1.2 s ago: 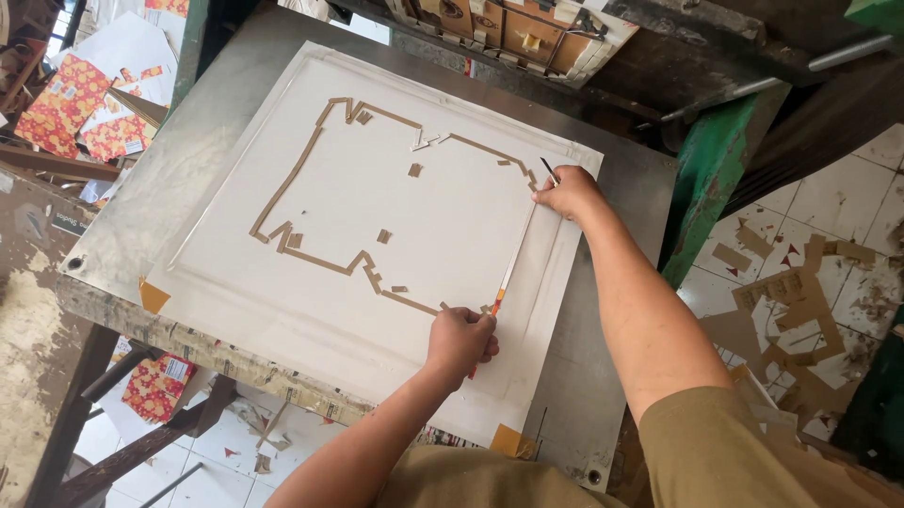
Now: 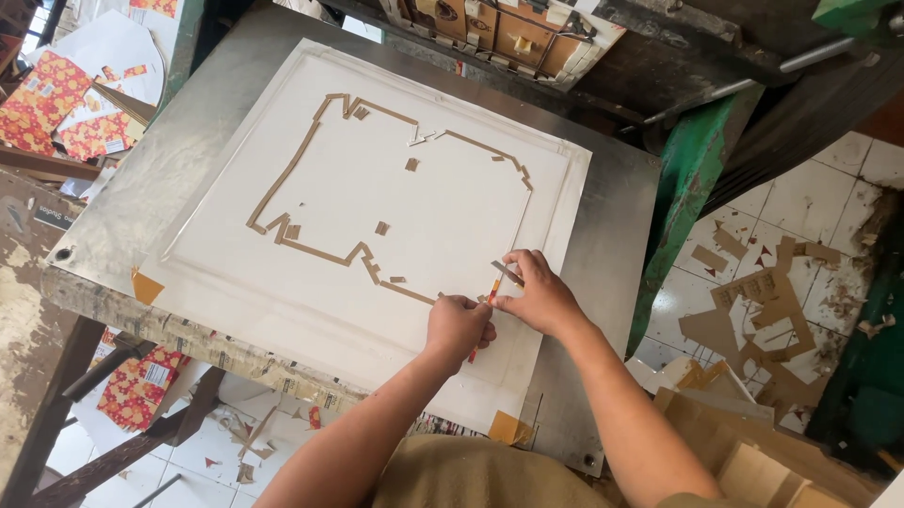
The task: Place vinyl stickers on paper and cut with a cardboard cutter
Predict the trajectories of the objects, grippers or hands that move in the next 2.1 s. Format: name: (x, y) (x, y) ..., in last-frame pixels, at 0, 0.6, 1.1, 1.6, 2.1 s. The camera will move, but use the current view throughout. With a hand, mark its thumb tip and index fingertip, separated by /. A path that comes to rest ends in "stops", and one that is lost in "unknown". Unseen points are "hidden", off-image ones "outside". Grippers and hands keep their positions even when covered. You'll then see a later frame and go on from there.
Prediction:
cutter knife with yellow handle: (510, 274) (509, 296) (511, 326) (513, 360) (513, 380)
thin red and white sticker strip: (492, 295) (489, 300) (484, 332) (478, 368) (467, 379)
left hand: (486, 309)/(487, 320) (487, 309)/(488, 320) (522, 354)/(510, 354) (469, 374)/(471, 380) (458, 385)/(447, 393)
right hand: (492, 300)/(508, 263) (519, 307)/(503, 295) (519, 303)/(504, 294) (482, 363)/(484, 356) (479, 373)/(485, 372)

